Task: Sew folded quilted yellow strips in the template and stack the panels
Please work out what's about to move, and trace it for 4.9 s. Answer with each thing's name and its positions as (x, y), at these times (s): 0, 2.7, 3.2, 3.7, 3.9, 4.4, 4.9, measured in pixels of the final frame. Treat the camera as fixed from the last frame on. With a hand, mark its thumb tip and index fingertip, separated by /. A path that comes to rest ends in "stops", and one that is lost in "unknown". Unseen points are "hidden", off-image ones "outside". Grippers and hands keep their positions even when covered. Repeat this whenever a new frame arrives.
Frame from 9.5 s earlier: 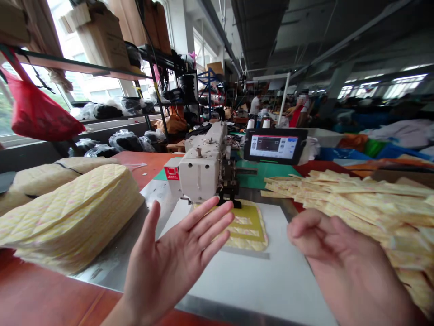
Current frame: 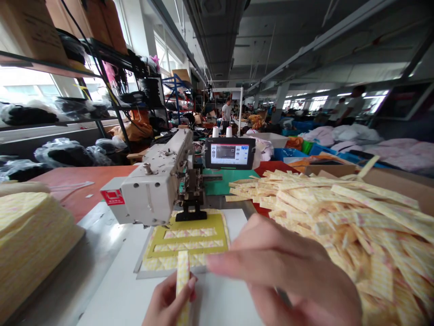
folded yellow fabric strip: (182, 294) hidden hidden (183, 312) (185, 306) hidden hidden

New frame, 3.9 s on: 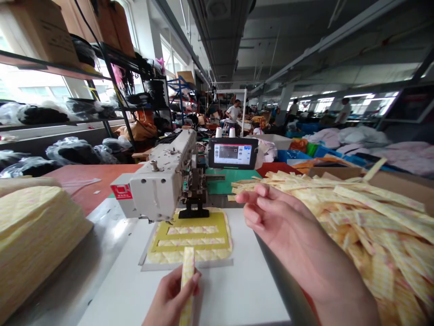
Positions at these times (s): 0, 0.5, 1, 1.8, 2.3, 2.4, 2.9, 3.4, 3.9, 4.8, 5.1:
folded yellow fabric strip: (187, 294) hidden hidden outside outside outside outside outside outside (223, 297) (198, 225)
right hand: (260, 198)/(262, 196) (242, 200)/(250, 208) (208, 265)/(212, 262) (206, 293)/(228, 304) (205, 295)/(226, 306) (206, 296)/(225, 307) (204, 289)/(206, 284) (206, 288)/(207, 287) (209, 283)/(210, 291) (209, 260)/(206, 257) (173, 239)/(169, 243)

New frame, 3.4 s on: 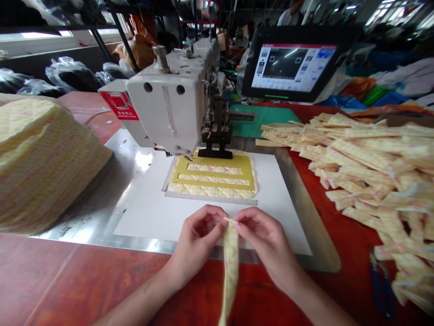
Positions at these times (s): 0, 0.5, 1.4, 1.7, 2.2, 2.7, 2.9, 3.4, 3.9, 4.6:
folded yellow fabric strip: (231, 270) (236, 270) (263, 242) (225, 164) (222, 169) (218, 168) (224, 168) (226, 168) (229, 164) (230, 170)
left hand: (230, 220)/(228, 221) (231, 223)/(229, 226) (224, 219)/(215, 213) (196, 208)/(198, 203) (177, 191)/(181, 191) (181, 178)/(190, 170) (186, 180)/(191, 174) (187, 180)/(191, 174) (186, 172)/(187, 176) (185, 180)/(188, 181)
right hand: (235, 224)/(235, 223) (239, 221)/(238, 226) (244, 202)/(240, 199) (196, 175)/(191, 178) (199, 175)/(184, 169) (198, 175)/(182, 167) (201, 172)/(186, 167) (204, 173)/(191, 171) (211, 166)/(198, 164) (212, 173)/(198, 171)

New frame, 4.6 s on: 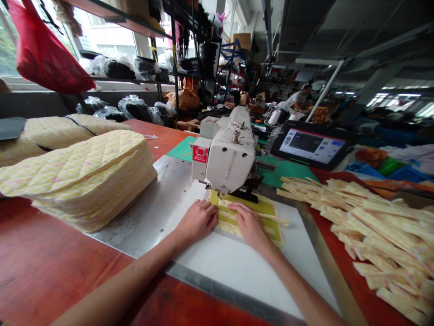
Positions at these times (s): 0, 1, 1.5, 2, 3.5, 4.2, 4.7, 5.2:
folded yellow fabric strip: (258, 215) (217, 201) (221, 198) (206, 192) (204, 195) (209, 194) (207, 191) (205, 191)
right hand: (240, 213)/(227, 207) (238, 212)/(239, 214) (219, 205)/(222, 199) (219, 211)/(219, 204) (221, 205)/(218, 208) (239, 199)/(237, 199) (238, 200)/(236, 200) (234, 203)/(233, 203)

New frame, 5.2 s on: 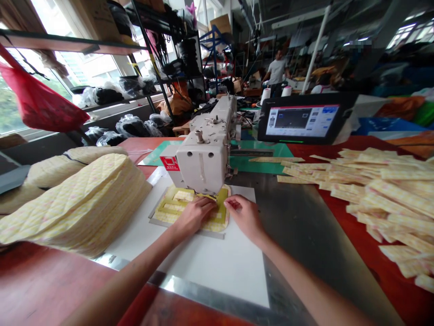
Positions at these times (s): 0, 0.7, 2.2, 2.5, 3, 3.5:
folded yellow fabric strip: (193, 197) (191, 197) (193, 194) (191, 196) (195, 199) (205, 203)
left hand: (212, 209)/(219, 207) (203, 212)/(216, 206) (200, 205)/(210, 200) (199, 208)/(207, 206) (207, 212)/(214, 208) (199, 258)/(208, 252)
right hand: (226, 203)/(225, 203) (224, 210)/(214, 203) (225, 210)/(214, 206) (223, 214)/(213, 211) (226, 212)/(221, 215) (260, 226)/(253, 227)

